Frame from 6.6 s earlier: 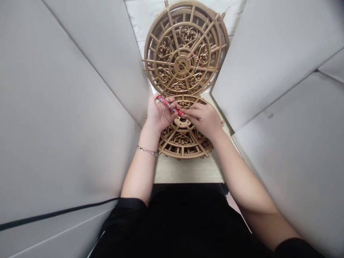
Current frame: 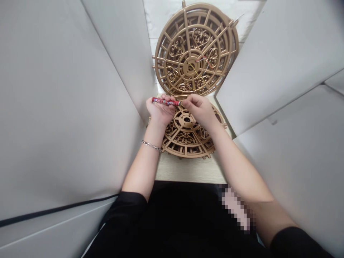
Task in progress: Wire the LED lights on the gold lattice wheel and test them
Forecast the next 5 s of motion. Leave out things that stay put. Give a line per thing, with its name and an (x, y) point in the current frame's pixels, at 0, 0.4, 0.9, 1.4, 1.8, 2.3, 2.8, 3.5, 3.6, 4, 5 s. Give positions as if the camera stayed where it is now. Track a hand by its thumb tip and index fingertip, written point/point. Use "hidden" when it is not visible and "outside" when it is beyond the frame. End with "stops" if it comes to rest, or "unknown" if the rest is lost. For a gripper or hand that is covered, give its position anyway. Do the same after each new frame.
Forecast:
thin LED lead wires: (181, 102) (181, 107) (182, 110) (181, 111) (180, 108) (181, 110) stops
right hand: (182, 100)/(187, 109) (180, 105)/(183, 111) (180, 109)/(185, 116) (180, 111)/(183, 115) (181, 108)/(182, 112) (180, 109)/(184, 114) (180, 112)/(183, 116) (180, 111)/(183, 115) stops

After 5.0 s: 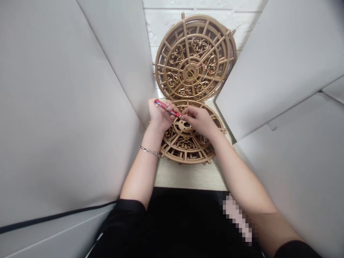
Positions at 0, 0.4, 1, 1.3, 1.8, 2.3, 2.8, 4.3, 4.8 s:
thin LED lead wires: (181, 118) (186, 108) (181, 118) stops
right hand: (180, 117)/(182, 118) (192, 105)/(192, 111) (179, 119)/(183, 123) (179, 119)/(181, 124) (179, 121)/(179, 126) (178, 119)/(181, 126) (179, 119)/(182, 125) (179, 119)/(179, 123) (179, 119)/(179, 123)

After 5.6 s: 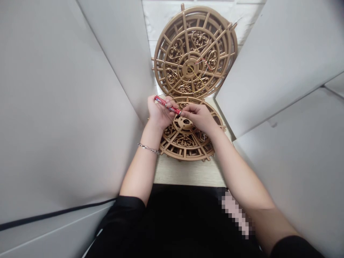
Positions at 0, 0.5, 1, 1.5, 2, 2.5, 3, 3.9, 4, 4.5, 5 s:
pair of red batteries: (168, 105) (167, 105) (165, 105) (168, 105) (169, 106) (168, 106) (168, 104) (184, 117) (183, 116) (176, 114) (176, 114)
thin LED lead wires: (181, 113) (181, 113) (182, 112) (181, 115) (181, 116) (181, 116) (180, 114) (177, 93) (177, 94) (185, 110) (187, 113)
left hand: (157, 93)/(164, 101) (156, 92)/(163, 101) (155, 93)/(161, 100) (158, 93)/(165, 100) (159, 94)/(165, 101) (160, 94)/(165, 102) (156, 91)/(167, 100) (195, 106)/(198, 106) (192, 105)/(196, 106) (185, 107)/(185, 109) (185, 108)/(183, 110)
right hand: (180, 114)/(181, 117) (180, 113)/(181, 115) (182, 111)/(184, 113) (180, 115)/(182, 118) (179, 116)/(183, 119) (179, 116)/(182, 118) (179, 115)/(181, 118) (174, 78)/(176, 87) (175, 81)/(176, 88) (188, 111)/(180, 110) (192, 118)/(192, 124)

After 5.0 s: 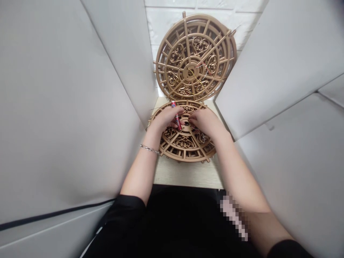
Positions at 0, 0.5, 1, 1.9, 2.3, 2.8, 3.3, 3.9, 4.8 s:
pair of red batteries: (176, 116) (177, 116) (181, 116) (175, 106) (175, 107) (175, 109) (174, 109) stops
thin LED lead wires: (187, 115) (189, 114) (190, 110) (188, 102) (187, 103) (187, 104) (186, 104) (189, 102) (193, 99)
left hand: (185, 110)/(183, 112) (187, 109)/(187, 112) (190, 115)/(197, 112) (187, 99)/(188, 104) (188, 101)/(188, 106) (187, 102)/(186, 106) (185, 100)/(184, 106) (186, 100)/(185, 106) (171, 86)/(179, 107)
right hand: (192, 119)/(191, 126) (195, 117)/(192, 120) (190, 110)/(191, 111) (187, 108)/(186, 108) (186, 109)/(184, 109) (185, 110)/(184, 111) (186, 109)/(185, 110) (191, 101)/(191, 106) (194, 100)/(195, 105)

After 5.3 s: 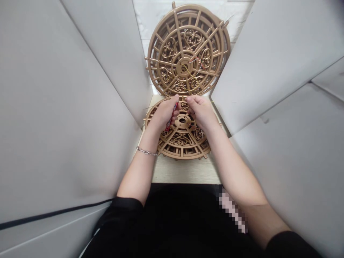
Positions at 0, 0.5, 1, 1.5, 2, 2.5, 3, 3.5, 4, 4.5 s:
pair of red batteries: (172, 117) (173, 119) (173, 118) (172, 117) (166, 112) (163, 111) (163, 111) (164, 112) (169, 112) (176, 112)
left hand: (178, 93)/(180, 108) (181, 96)/(179, 111) (182, 98)/(178, 111) (180, 99)/(179, 110) (181, 100)/(180, 105) (177, 99)/(176, 106) (179, 101)/(177, 107) (180, 101)/(178, 108) (174, 87)/(179, 107) (181, 93)/(179, 111)
right hand: (185, 96)/(185, 102) (181, 103)/(179, 106) (181, 102)/(179, 106) (181, 102)/(180, 106) (182, 101)/(181, 105) (184, 101)/(184, 105) (183, 102)/(183, 106) (182, 103)/(181, 105) (185, 97)/(185, 100) (182, 100)/(180, 103)

